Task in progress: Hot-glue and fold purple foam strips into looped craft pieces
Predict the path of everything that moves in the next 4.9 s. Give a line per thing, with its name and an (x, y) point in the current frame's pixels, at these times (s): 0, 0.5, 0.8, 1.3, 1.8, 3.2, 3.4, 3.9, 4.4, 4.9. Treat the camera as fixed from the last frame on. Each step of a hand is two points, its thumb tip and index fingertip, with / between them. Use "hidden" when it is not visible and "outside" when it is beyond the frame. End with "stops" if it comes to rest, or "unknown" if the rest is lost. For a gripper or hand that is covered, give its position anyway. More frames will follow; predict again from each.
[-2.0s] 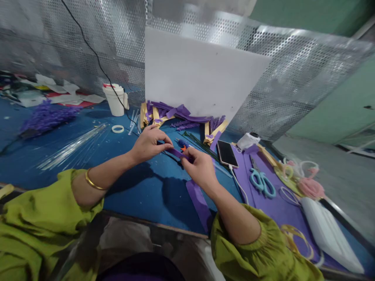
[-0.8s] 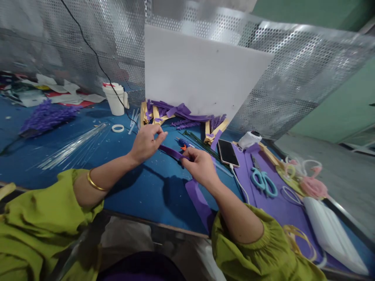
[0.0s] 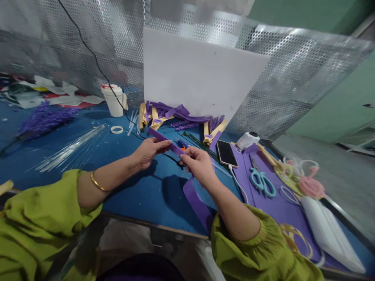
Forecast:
long purple foam strip: (183, 156) (183, 154) (181, 154) (182, 160) (173, 160) (162, 156) (163, 156) stops
blue hot glue gun: (182, 147) (182, 147) (182, 147) (182, 147) (182, 147) (201, 134) (195, 141) (184, 145) stops
left hand: (174, 142)/(169, 144) (153, 124)/(156, 130) (175, 142)/(172, 144) (171, 138)/(167, 141) (168, 139)/(167, 139) (164, 137)/(164, 137) (163, 136)/(163, 136) stops
right hand: (180, 155)/(184, 160) (181, 154)/(185, 158) (179, 154)/(182, 159) (181, 147)/(179, 159) (189, 146)/(194, 157) (193, 140)/(191, 140) (189, 144)/(186, 143) (180, 150)/(180, 155) stops

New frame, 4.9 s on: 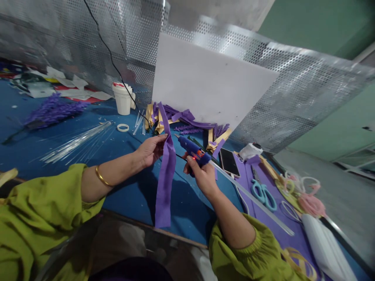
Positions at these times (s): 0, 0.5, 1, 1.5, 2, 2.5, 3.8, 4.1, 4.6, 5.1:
long purple foam strip: (169, 156) (169, 156) (171, 157) (171, 155) (169, 154) (169, 153) (165, 145) (165, 144) (162, 144) (160, 142)
blue hot glue gun: (194, 151) (190, 151) (190, 151) (190, 151) (189, 152) (188, 152) (188, 154) (188, 154) (186, 155) (197, 149)
left hand: (168, 137)/(169, 138) (169, 137)/(169, 137) (170, 137)/(171, 138) (170, 137)/(170, 135) (168, 136)/(167, 134) (167, 135)/(167, 133) (162, 127)/(160, 127) (160, 127)/(159, 126) stops
right hand: (187, 155)/(185, 158) (183, 158)/(183, 160) (183, 158)/(185, 163) (184, 157)/(187, 165) (183, 158)/(188, 167) (182, 158)/(188, 167) (181, 159)/(183, 164) (181, 159)/(183, 164) (180, 161)/(182, 165) (189, 151)/(184, 158)

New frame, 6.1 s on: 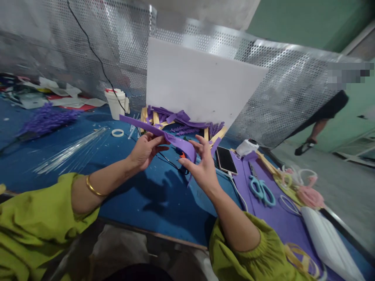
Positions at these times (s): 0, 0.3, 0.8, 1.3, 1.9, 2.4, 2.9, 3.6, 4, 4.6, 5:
long purple foam strip: (171, 139) (174, 141) (182, 145) (179, 151) (181, 152) (181, 154) (180, 156) (180, 157) (180, 158) (180, 156) (182, 152)
left hand: (167, 137)/(165, 136) (169, 140)/(167, 138) (182, 165)/(178, 167) (174, 154)/(174, 155) (176, 154)/(176, 155) (177, 156)/(178, 155) (178, 155)/(178, 155) (180, 157)/(178, 157) (180, 158)/(178, 158) (179, 156)/(177, 154) (176, 151)/(175, 151)
right hand: (178, 157)/(195, 136) (187, 154)/(190, 142) (194, 149)/(195, 151) (189, 153)/(190, 155) (190, 152)/(194, 155) (189, 155)/(191, 158) (184, 160)/(185, 163) (182, 164)/(183, 166) (180, 163)/(182, 165) (185, 160)/(186, 163) (190, 157)/(193, 160)

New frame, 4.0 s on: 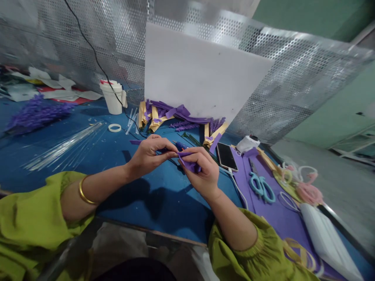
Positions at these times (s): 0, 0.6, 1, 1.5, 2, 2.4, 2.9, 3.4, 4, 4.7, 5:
long purple foam strip: (180, 155) (180, 153) (182, 149) (184, 146) (181, 146) (182, 149) (181, 152) (180, 155) (182, 147) stops
left hand: (180, 156)/(178, 155) (179, 153)/(177, 151) (176, 148)/(175, 148) (174, 146)/(172, 145) (173, 141)/(172, 143) (176, 146)/(173, 147) (179, 153)/(178, 149) (179, 153)/(177, 155) (175, 146)/(173, 148) stops
right hand: (180, 161)/(182, 163) (185, 157)/(187, 160) (191, 154)/(194, 157) (197, 148)/(200, 151) (192, 148)/(196, 151) (191, 155)/(194, 157) (187, 157)/(189, 160) (182, 160)/(183, 163) (191, 150)/(194, 154) (194, 149)/(197, 153) (197, 148)/(200, 152)

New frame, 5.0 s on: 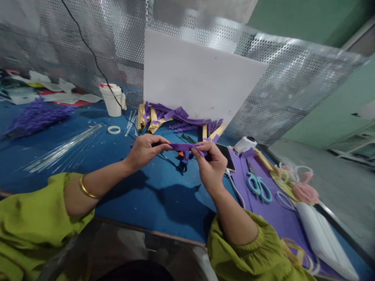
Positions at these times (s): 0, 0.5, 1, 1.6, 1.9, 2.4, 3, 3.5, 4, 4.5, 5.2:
long purple foam strip: (182, 147) (180, 150) (178, 147) (177, 145) (176, 145) (180, 151) (177, 155) (179, 151) (180, 149) (182, 147) (182, 139)
left hand: (173, 146)/(171, 147) (175, 151)/(175, 149) (172, 149)/(173, 149) (170, 147)/(172, 146) (170, 147)/(171, 146) (171, 151)/(174, 150) (175, 154)/(174, 157) (175, 152)/(173, 154) (173, 148)/(171, 150) (171, 149)/(169, 151) (160, 138)/(155, 140)
right hand: (194, 148)/(197, 152) (188, 150)/(192, 153) (196, 144)/(193, 137) (202, 152)/(199, 153) (205, 158)/(202, 159) (178, 165)/(185, 138) (179, 158)/(178, 161) (187, 153)/(186, 157) (191, 151)/(190, 155) (197, 147)/(198, 151) (209, 144)/(211, 147)

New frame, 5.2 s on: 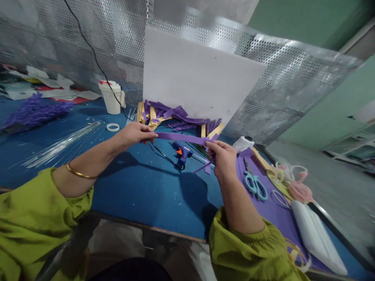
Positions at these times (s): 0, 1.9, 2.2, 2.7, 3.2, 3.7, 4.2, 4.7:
long purple foam strip: (180, 137) (159, 134) (162, 135) (164, 135) (163, 136) (163, 138) (164, 139) (163, 135)
blue hot glue gun: (182, 155) hidden (195, 139) (202, 136) (185, 143) (184, 147) stops
left hand: (159, 136)/(154, 138) (160, 131)/(159, 132) stops

